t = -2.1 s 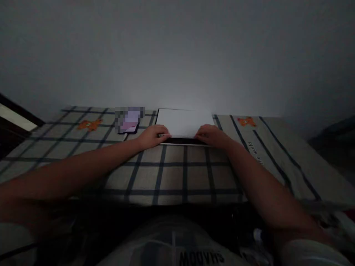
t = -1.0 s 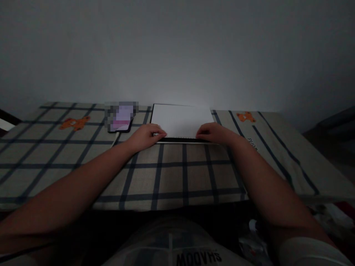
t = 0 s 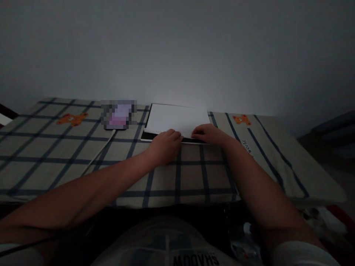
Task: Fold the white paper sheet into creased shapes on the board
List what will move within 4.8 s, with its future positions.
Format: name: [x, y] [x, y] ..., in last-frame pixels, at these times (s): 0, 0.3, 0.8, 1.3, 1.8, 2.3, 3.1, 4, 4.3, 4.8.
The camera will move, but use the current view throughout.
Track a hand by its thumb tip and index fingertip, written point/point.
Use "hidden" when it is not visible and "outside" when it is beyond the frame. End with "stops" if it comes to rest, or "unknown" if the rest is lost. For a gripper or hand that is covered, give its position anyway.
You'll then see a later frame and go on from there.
left hand: [180, 145]/[182, 140] [180, 146]/[183, 139] [182, 147]/[184, 138] [182, 148]/[184, 137] [182, 148]/[184, 136] [185, 150]/[184, 136] [186, 152]/[186, 137] [186, 152]/[186, 137] [186, 152]/[186, 137] [195, 151]/[186, 141]
right hand: [192, 137]/[192, 139] [193, 136]/[194, 138] [194, 136]/[195, 139] [193, 136]/[195, 140] [194, 136]/[194, 139] [195, 137]/[195, 138] [198, 138]/[200, 139] [204, 136]/[205, 139] stops

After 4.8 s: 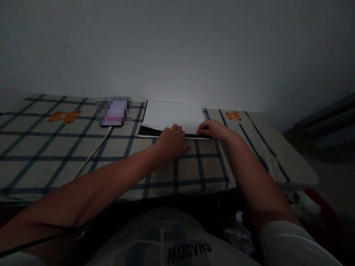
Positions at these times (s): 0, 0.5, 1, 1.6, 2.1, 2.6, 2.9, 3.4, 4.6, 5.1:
left hand: [190, 146]/[182, 137] [197, 148]/[197, 134] [199, 148]/[197, 134] stops
right hand: [196, 133]/[199, 135] [198, 132]/[199, 134] [202, 132]/[205, 135] [203, 133]/[208, 136] [203, 134]/[210, 135] [205, 134]/[210, 135] [202, 132]/[206, 134] [200, 134]/[205, 135] [204, 135]/[209, 135] [207, 136]/[209, 135]

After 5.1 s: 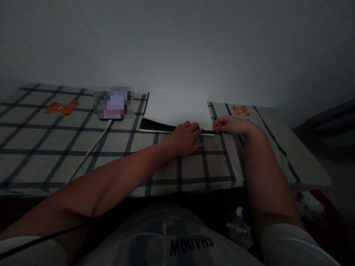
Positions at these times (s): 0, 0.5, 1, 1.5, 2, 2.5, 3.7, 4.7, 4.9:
left hand: [205, 145]/[204, 129] [205, 145]/[203, 130] [203, 144]/[202, 129] [197, 144]/[199, 130] [183, 141]/[185, 127] [185, 141]/[186, 127] [183, 142]/[182, 129] [182, 140]/[182, 130] [184, 139]/[182, 130]
right hand: [212, 131]/[215, 131] [209, 130]/[211, 130] [208, 129]/[210, 130] [208, 130]/[209, 130] [210, 130]/[212, 131] [192, 128]/[190, 130] [192, 128]/[189, 129] [189, 128]/[186, 130] [189, 129]/[185, 130]

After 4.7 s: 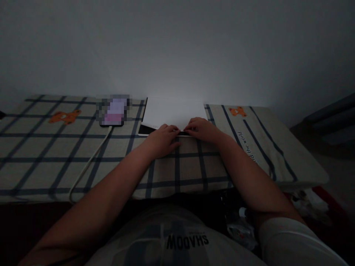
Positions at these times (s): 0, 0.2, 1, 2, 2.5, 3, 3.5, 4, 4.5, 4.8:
left hand: [180, 143]/[180, 133] [182, 141]/[180, 133] [186, 139]/[178, 133] [178, 141]/[177, 133] [170, 140]/[175, 134] [168, 143]/[174, 136] [170, 145]/[176, 135] [170, 146]/[176, 135] stops
right hand: [186, 131]/[184, 133] [187, 132]/[184, 133] [185, 130]/[180, 130] [188, 131]/[184, 131] [186, 131]/[186, 131] [185, 131]/[188, 132] [183, 129]/[180, 130] [181, 134]/[176, 134] stops

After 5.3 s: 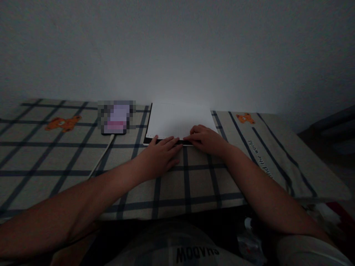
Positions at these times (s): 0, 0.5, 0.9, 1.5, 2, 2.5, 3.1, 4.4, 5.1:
left hand: [177, 159]/[182, 147] [179, 162]/[182, 146] [180, 161]/[184, 143] [181, 162]/[184, 145] [182, 161]/[181, 141] [183, 160]/[180, 140] [182, 160]/[180, 141] [192, 151]/[184, 141] [193, 151]/[190, 139]
right hand: [191, 141]/[183, 141] [191, 141]/[183, 141] [188, 141]/[184, 140] [186, 144]/[182, 142] [186, 143]/[182, 144] [187, 143]/[181, 142] [194, 143]/[191, 145] [196, 149]/[192, 142] [195, 148]/[189, 143]

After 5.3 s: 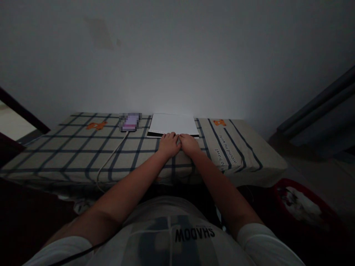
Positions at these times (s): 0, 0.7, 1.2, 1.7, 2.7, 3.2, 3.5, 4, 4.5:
left hand: [181, 142]/[179, 136] [182, 143]/[178, 136] [182, 142]/[179, 136] [176, 141]/[171, 135] [165, 141]/[160, 134] [166, 142]/[162, 135] [168, 141]/[162, 135] stops
right hand: [181, 140]/[178, 138] [191, 138]/[191, 138] [184, 140]/[180, 137] [184, 140]/[181, 136] [179, 138]/[177, 135] [167, 135]/[166, 135] [166, 136]/[166, 136] [171, 135]/[170, 136] [175, 136]/[174, 137]

